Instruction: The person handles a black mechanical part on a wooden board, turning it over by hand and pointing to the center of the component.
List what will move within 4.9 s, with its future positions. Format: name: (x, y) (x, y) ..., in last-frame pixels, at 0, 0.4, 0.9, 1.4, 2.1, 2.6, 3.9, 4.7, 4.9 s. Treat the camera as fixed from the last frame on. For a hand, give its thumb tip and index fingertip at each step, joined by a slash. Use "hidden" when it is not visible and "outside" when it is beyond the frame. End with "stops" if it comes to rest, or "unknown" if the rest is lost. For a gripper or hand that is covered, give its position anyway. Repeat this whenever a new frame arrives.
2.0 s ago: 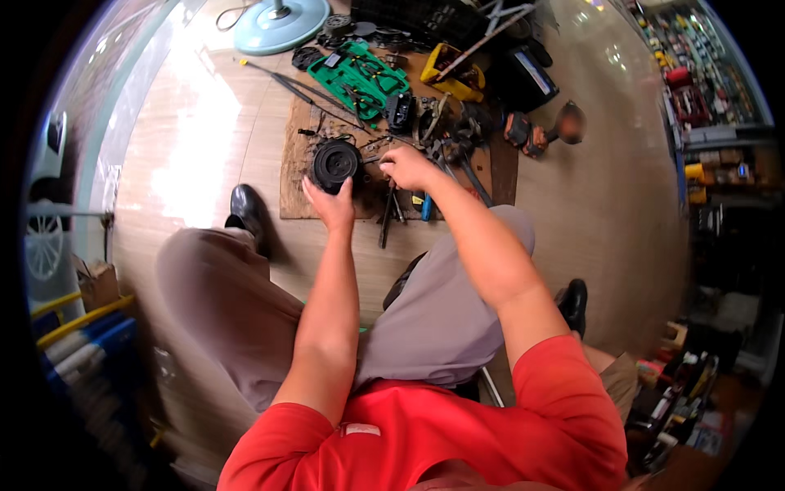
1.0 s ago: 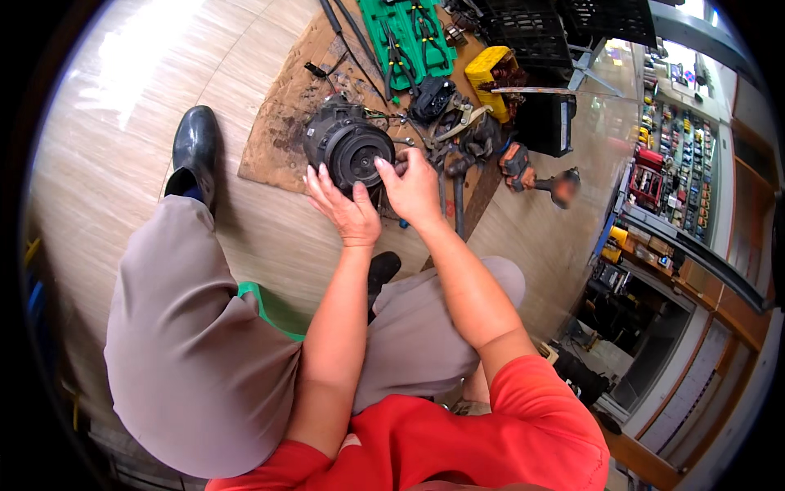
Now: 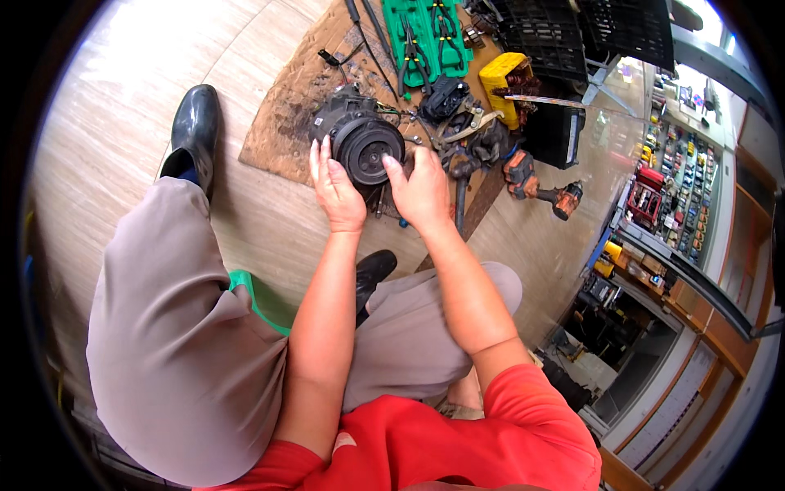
left hand: (331, 158)/(325, 136) (317, 149)/(319, 137) (327, 147)/(338, 143) (329, 148)/(341, 145) stops
right hand: (384, 162)/(410, 158) (357, 191)/(396, 124) (359, 187)/(395, 122) (360, 187)/(397, 123) (366, 189)/(397, 122) stops

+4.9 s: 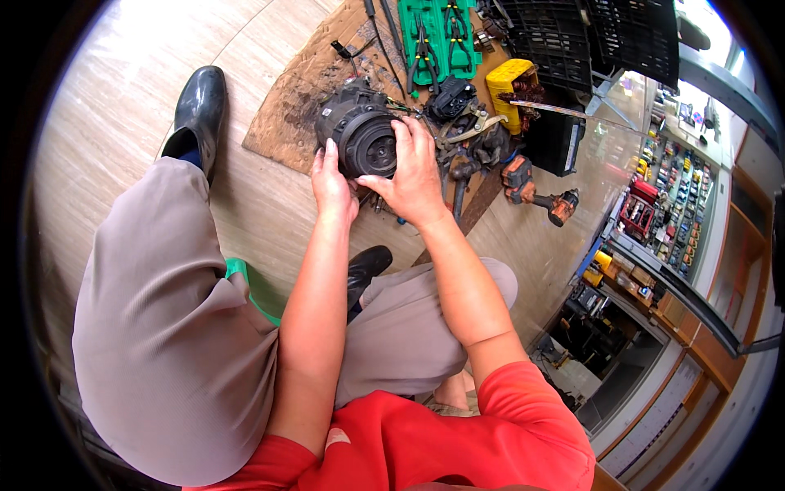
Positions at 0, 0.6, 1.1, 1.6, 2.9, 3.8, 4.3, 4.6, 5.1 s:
right hand: (364, 182)/(398, 119) (366, 181)/(398, 119) (366, 182)/(399, 120) (366, 182)/(400, 120) (369, 182)/(398, 119) (347, 173)/(401, 118) (349, 172)/(407, 118) (355, 184)/(393, 121) (355, 182)/(407, 121)

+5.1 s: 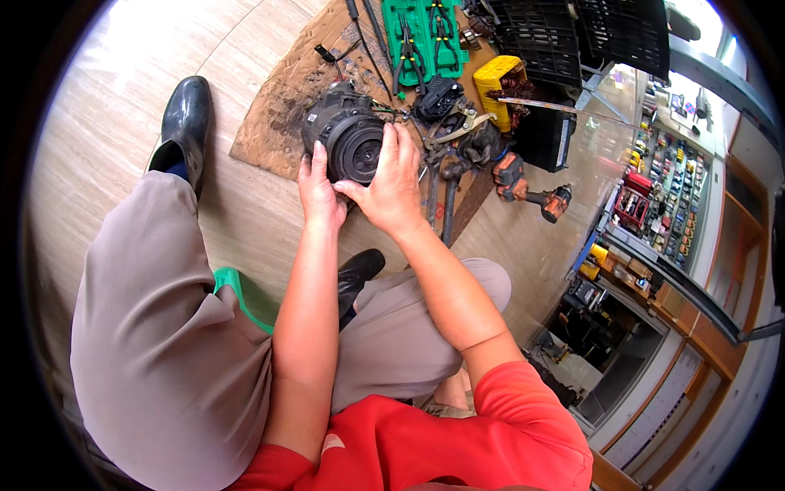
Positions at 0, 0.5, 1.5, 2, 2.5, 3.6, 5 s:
right hand: (342, 187)/(392, 124) (343, 190)/(381, 122) (344, 187)/(379, 121) (344, 187)/(378, 122) (350, 186)/(376, 121) (352, 187)/(376, 121) (346, 183)/(386, 125)

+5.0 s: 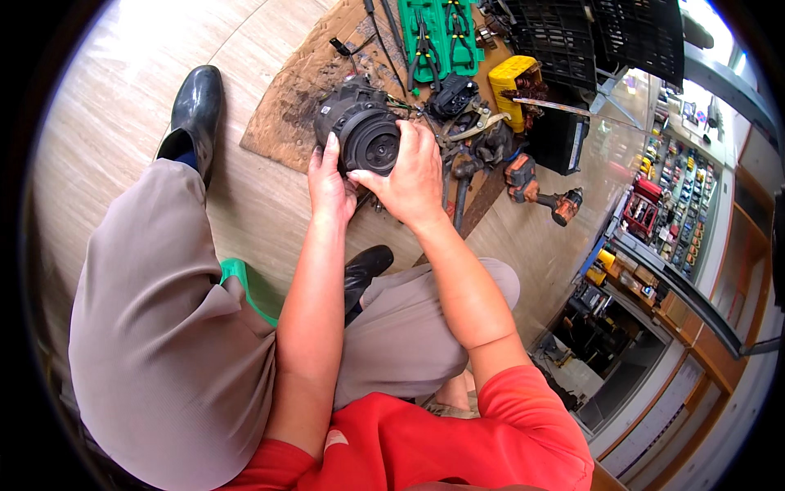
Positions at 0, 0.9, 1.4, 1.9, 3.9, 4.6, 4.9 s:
black compressor with round pulley: (361, 130) (377, 159) (369, 195) stops
left hand: (327, 135)/(341, 131) (299, 129)/(322, 125) (265, 152)/(270, 149) (294, 108)/(261, 103) (367, 338)/(438, 267) (384, 320)/(441, 259) (439, 350)/(516, 290)

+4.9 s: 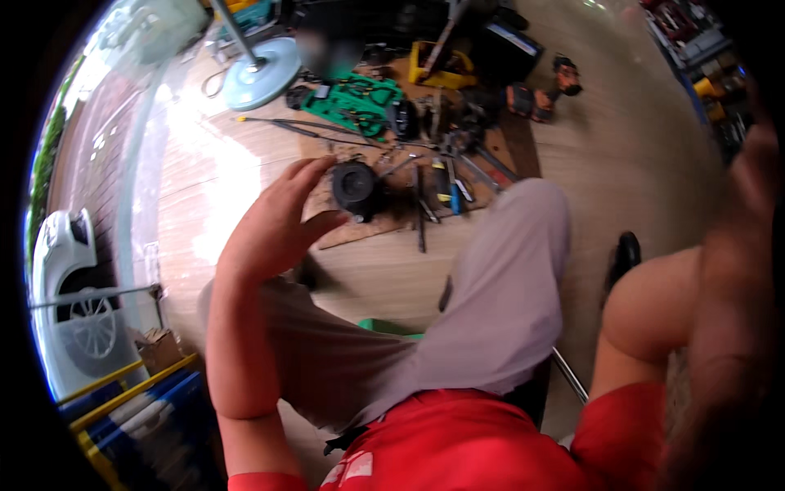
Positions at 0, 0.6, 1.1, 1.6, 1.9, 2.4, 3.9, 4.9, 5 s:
black compressor with round pulley: (357, 188) (357, 188) (357, 188) (357, 188) (357, 188) (357, 188) (357, 188) (346, 207) (345, 206)
left hand: (333, 221)/(331, 158) (341, 229)/(349, 170) (351, 230)/(361, 171) (384, 226)/(377, 170) (400, 225)/(391, 172) (353, 196)/(340, 145) (334, 174)/(319, 138) (291, 180)/(283, 145) (287, 183)/(278, 148)
right hand: (677, 207)/(704, 128) (545, 309)/(547, 305) (534, 403)/(523, 394) (532, 430)/(525, 422) (521, 429)/(518, 421) (544, 408)/(542, 401) (438, 418)/(430, 424) (353, 227)/(370, 184) (352, 227)/(371, 183)

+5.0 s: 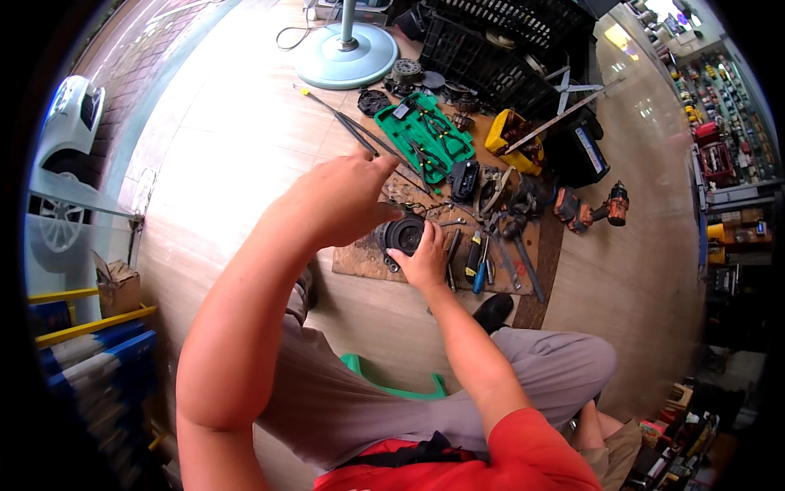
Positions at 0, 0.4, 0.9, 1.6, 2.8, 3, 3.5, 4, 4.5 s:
left hand: (391, 213)/(390, 163) (397, 224)/(396, 174) (403, 225)/(403, 175) (402, 227)/(406, 179) (408, 227)/(412, 178) (410, 229)/(408, 183) (414, 229)/(404, 188) (412, 231)/(411, 182) (413, 232)/(413, 182)

